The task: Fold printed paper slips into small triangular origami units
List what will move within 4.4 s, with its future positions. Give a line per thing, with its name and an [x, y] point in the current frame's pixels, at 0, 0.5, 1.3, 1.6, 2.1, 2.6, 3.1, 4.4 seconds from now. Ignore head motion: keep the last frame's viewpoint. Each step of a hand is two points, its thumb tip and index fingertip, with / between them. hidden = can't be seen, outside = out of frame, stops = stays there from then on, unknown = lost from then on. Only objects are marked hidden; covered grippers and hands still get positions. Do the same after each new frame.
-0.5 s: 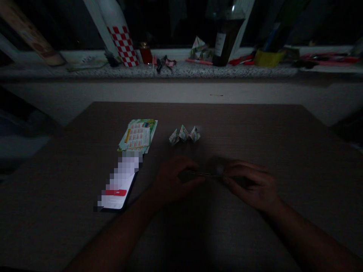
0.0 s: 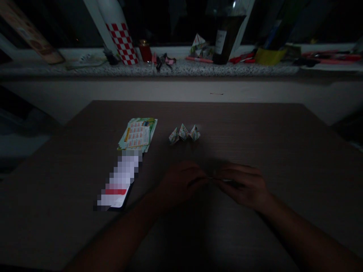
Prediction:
small folded printed paper slip: [214, 179] [210, 179] [211, 180] [211, 180] [211, 184] [207, 177] [208, 175] [202, 159]
left hand: [207, 182]/[208, 180] [208, 182]/[203, 181] [203, 178]/[202, 178] [203, 179]/[204, 180] [206, 182]/[207, 183] [197, 175]/[200, 176] [197, 174]/[200, 175] [196, 166]/[195, 158]
right hand: [216, 182]/[215, 181] [217, 183]/[216, 182] [219, 181]/[215, 181] [216, 181]/[214, 180] [214, 183]/[211, 184] [221, 175]/[221, 173] [221, 174]/[218, 170] [217, 165]/[213, 160]

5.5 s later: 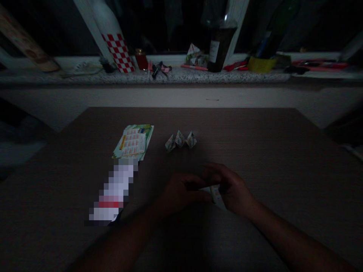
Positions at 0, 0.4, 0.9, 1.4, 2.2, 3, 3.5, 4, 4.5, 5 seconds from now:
small folded printed paper slip: [215, 194] [202, 172] [206, 178] [207, 178] [205, 182] [206, 192] [206, 192] [205, 195] [203, 189] [202, 187]
left hand: [211, 200]/[209, 189] [200, 176]/[197, 176] [197, 186]/[203, 173] [198, 182]/[201, 181] [201, 180]/[201, 180] [205, 187]/[205, 188] [205, 184]/[204, 187] [204, 186]/[203, 191] [203, 182]/[201, 186] [200, 181]/[199, 184]
right hand: [206, 194]/[205, 167] [217, 178]/[218, 160] [214, 191]/[209, 187] [215, 182]/[214, 183] [211, 182]/[208, 174] [209, 184]/[207, 188] [208, 184]/[204, 182] stops

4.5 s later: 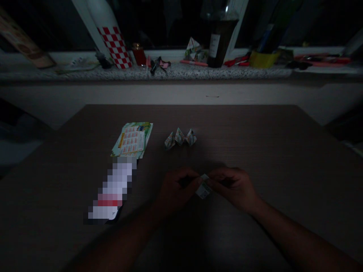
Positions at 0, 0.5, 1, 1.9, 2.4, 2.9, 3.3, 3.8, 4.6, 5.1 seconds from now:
small folded printed paper slip: [203, 187] [202, 184] [206, 183] [203, 184] [209, 189] [206, 183] [204, 178] stops
left hand: [203, 179]/[201, 184] [200, 178]/[199, 182] [200, 182]/[200, 184] [201, 180]/[199, 180] [205, 186]/[203, 186] [203, 181]/[201, 181] [200, 179]/[198, 179] [199, 179]/[196, 177] [200, 182]/[195, 181] [205, 185]/[200, 180]
right hand: [207, 182]/[205, 181] [207, 183]/[205, 180] [211, 178]/[210, 177] [207, 182]/[207, 178] [210, 181]/[207, 181] [210, 180]/[206, 180] [209, 180]/[205, 173] [210, 180]/[207, 167] [211, 178]/[208, 166] [210, 179]/[207, 177]

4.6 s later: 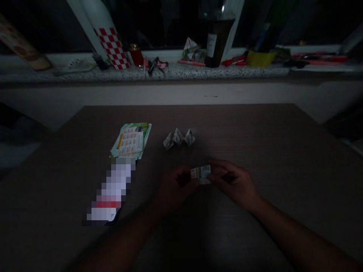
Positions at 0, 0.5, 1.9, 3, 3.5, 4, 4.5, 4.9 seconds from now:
small folded printed paper slip: [201, 175] [201, 176] [198, 172] [198, 173] [197, 174] [197, 177] [200, 178] [202, 191]
left hand: [199, 182]/[194, 181] [203, 185]/[198, 180] [199, 180]/[195, 178] [201, 182]/[198, 176] [200, 181]/[196, 176] [200, 182]/[199, 175] [201, 184]/[203, 179] [200, 182]/[204, 183]
right hand: [210, 178]/[207, 166] [208, 179]/[205, 177] [209, 176]/[207, 173] [204, 181]/[206, 182] [204, 181]/[206, 182] [208, 179]/[206, 177] [207, 181]/[204, 178] [206, 182]/[204, 182]

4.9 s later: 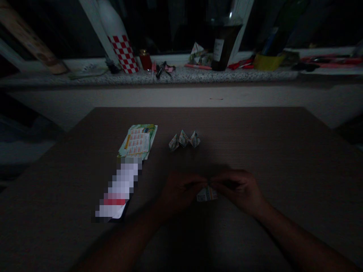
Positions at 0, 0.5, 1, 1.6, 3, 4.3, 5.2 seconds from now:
small folded printed paper slip: [207, 193] [206, 181] [207, 175] [209, 175] [209, 183] stops
left hand: [205, 185]/[209, 185] [205, 180]/[205, 183] [209, 186]/[205, 177] [205, 183]/[203, 171] [208, 192]/[213, 185] [202, 179]/[201, 180] [201, 178]/[193, 182]
right hand: [211, 184]/[209, 184] [211, 182]/[210, 182] [211, 180]/[211, 179] [216, 177]/[214, 174] [216, 190]/[214, 180] [217, 178]/[220, 183] [212, 182]/[219, 164]

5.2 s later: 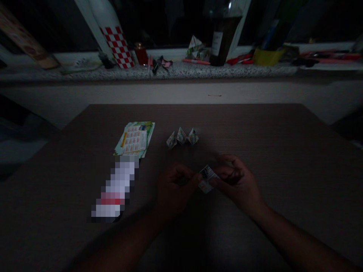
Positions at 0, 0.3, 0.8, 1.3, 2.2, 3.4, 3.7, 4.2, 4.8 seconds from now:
small folded printed paper slip: [208, 179] [209, 179] [206, 178] [206, 177] [209, 179] [209, 178] [205, 179] [205, 179] [205, 172]
left hand: [199, 176]/[191, 180] [201, 177]/[193, 179] [200, 174]/[189, 176] [199, 173]/[187, 176] [202, 175]/[186, 181] [202, 177]/[185, 176] [200, 175]/[185, 174] [203, 183]/[198, 169] [198, 180]/[198, 177]
right hand: [211, 180]/[218, 161] [211, 179]/[222, 164] [211, 178]/[216, 161] [211, 179]/[216, 164] [209, 180]/[216, 167] [209, 179]/[225, 177] [219, 172]/[214, 155] [213, 174]/[219, 165] [216, 179]/[214, 174]

